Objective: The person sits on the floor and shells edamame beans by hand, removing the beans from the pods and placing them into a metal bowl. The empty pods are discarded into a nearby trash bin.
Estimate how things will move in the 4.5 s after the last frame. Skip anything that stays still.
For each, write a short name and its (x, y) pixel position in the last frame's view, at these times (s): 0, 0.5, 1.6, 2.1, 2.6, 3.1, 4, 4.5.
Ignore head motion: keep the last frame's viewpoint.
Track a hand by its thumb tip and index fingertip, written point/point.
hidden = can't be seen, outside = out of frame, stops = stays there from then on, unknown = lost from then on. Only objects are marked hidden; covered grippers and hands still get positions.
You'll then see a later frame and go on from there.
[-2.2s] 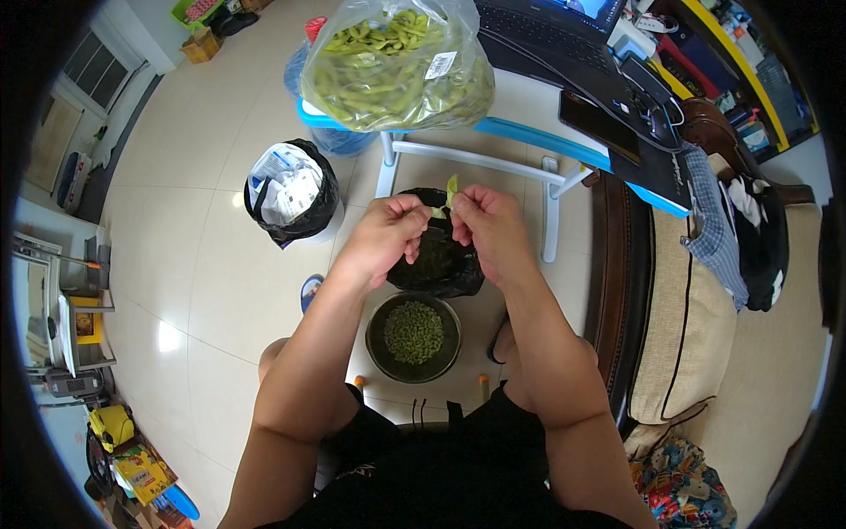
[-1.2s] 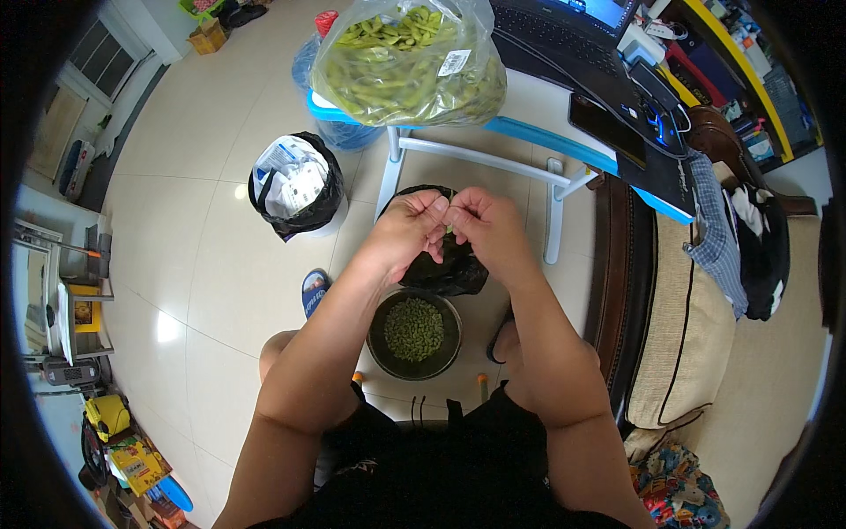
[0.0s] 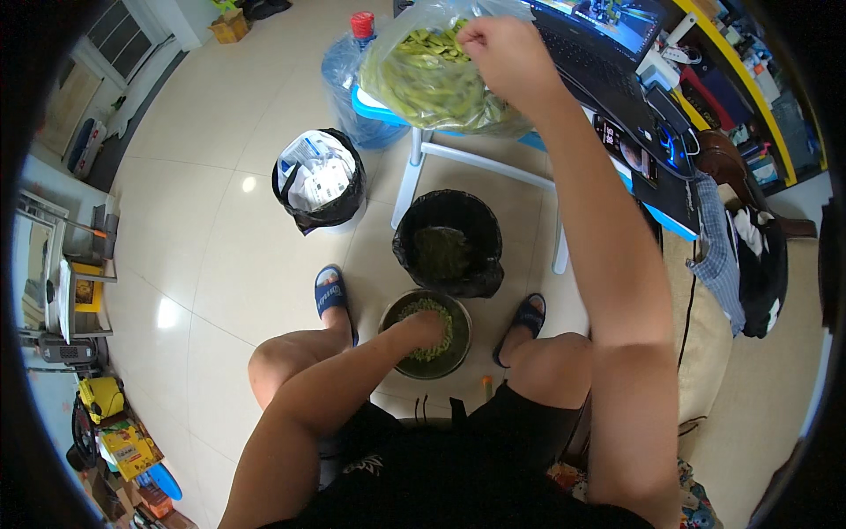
left hand: (425, 341)/(423, 339) (455, 335)/(456, 321) (470, 220)/(473, 225) (474, 222)/(477, 228) (473, 223)/(473, 232) (469, 222)/(469, 232) (468, 216)/(468, 228) (471, 210)/(469, 222)
right hand: (467, 42)/(467, 41) (446, 26)/(450, 26) (475, 220)/(475, 216) (480, 221)/(478, 223) (479, 223)/(479, 228) (473, 221)/(476, 224) (471, 219)/(477, 224) (480, 216)/(487, 218)

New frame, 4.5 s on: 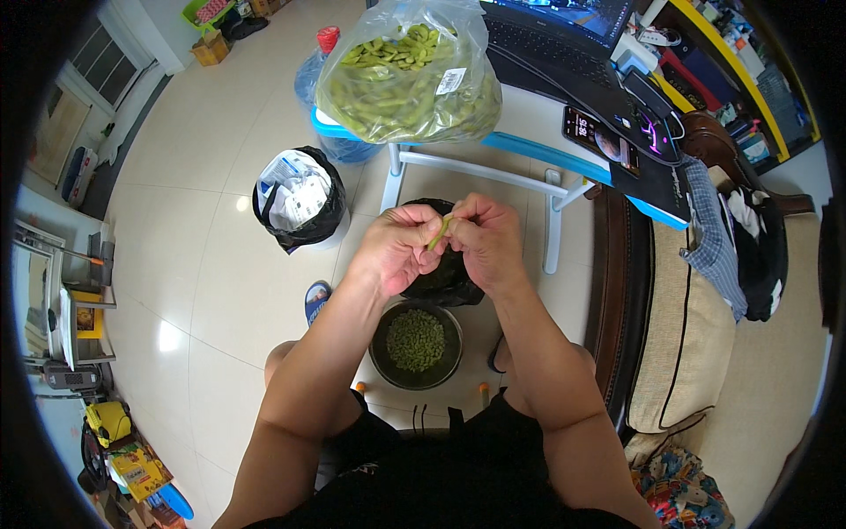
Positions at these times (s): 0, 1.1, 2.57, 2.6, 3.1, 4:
green edamame pod: (439, 231) (445, 217) (438, 213) (438, 213) (437, 225) (442, 232)
left hand: (438, 218)/(437, 231) (403, 185)/(422, 196) (428, 211)/(436, 210) (428, 210)/(436, 210) (432, 214)/(435, 220) (438, 221)/(441, 225)

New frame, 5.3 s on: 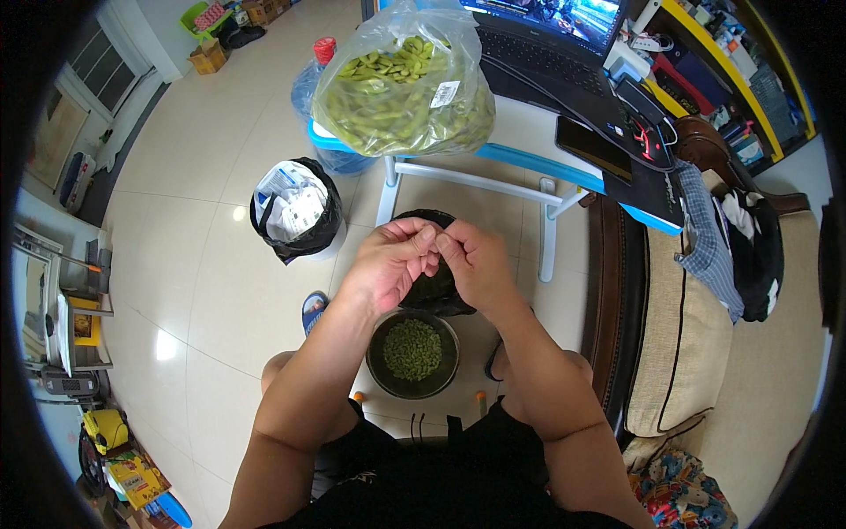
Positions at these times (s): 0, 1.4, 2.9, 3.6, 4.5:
left hand: (426, 227)/(437, 231) (428, 353)/(426, 350) (443, 347)/(447, 329) stops
right hand: (437, 239)/(442, 249) (604, 92)/(601, 87) (600, 92)/(597, 84) (594, 85)/(594, 79) (397, 79)/(396, 78)

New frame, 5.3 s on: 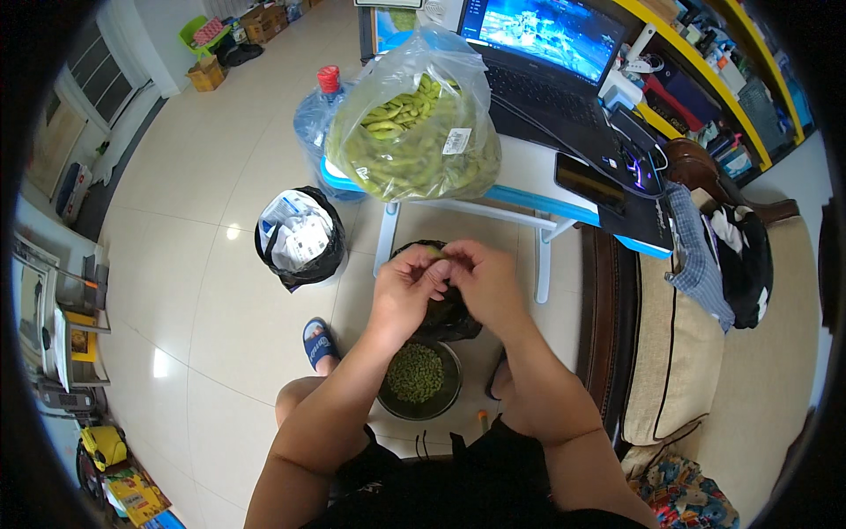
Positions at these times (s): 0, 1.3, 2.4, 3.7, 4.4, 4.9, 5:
green edamame pod: (435, 253) (441, 266) (440, 270) (443, 273) stops
right hand: (449, 258)/(450, 250) (609, 129)/(605, 119) (601, 123)/(597, 116) stops

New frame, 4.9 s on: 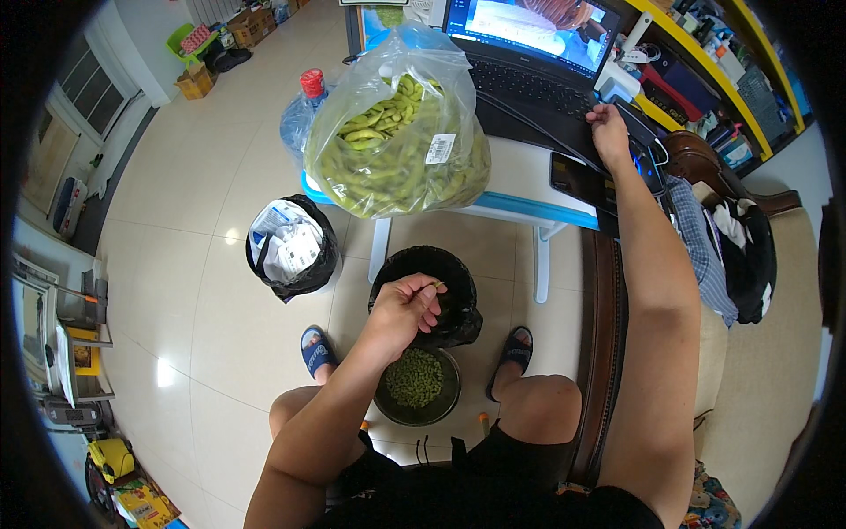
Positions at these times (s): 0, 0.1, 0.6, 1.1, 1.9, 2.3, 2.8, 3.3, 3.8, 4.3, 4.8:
right hand: (597, 121)/(595, 111) (597, 121)/(596, 111) (597, 121)/(594, 110) (488, 246)/(484, 239) (438, 280)/(435, 279) (441, 270)/(437, 266) (440, 283)/(434, 284) (437, 286)/(432, 288) (429, 288)/(430, 289) (433, 286)/(434, 291) (437, 290)/(439, 296)

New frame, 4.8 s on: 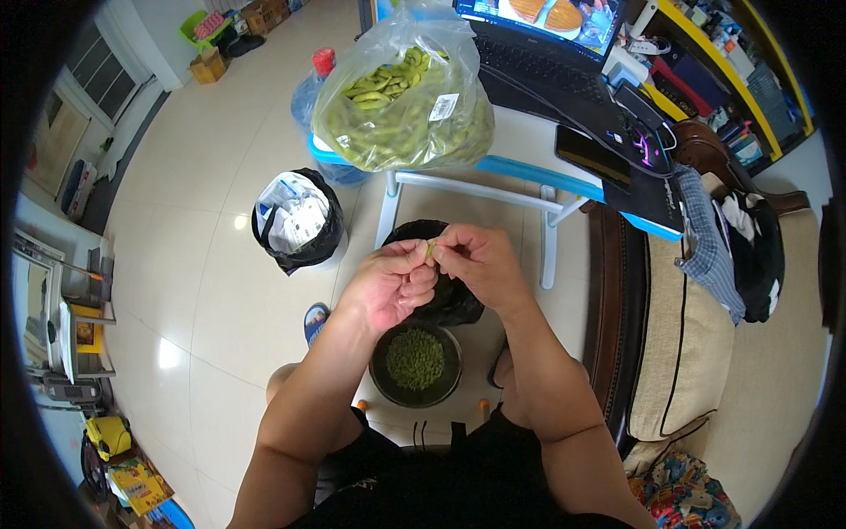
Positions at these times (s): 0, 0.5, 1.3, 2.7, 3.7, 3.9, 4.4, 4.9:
green edamame pod: (430, 251) (433, 245) (436, 240) (452, 227) (444, 244) (453, 248) (453, 238) (451, 241)
left hand: (423, 242)/(428, 256) (425, 233)/(433, 249) (426, 230)/(433, 251) (411, 228)/(422, 225) (414, 231)/(433, 229) (422, 233)/(436, 234) (413, 348)/(413, 347) (432, 343)/(422, 337)
right hand: (438, 251)/(440, 257) (435, 244)/(437, 245) (438, 239)/(438, 244) (454, 229)/(452, 231) (433, 248)/(436, 240) (437, 248)/(439, 241) (449, 240)/(460, 246) (444, 249)/(459, 248)

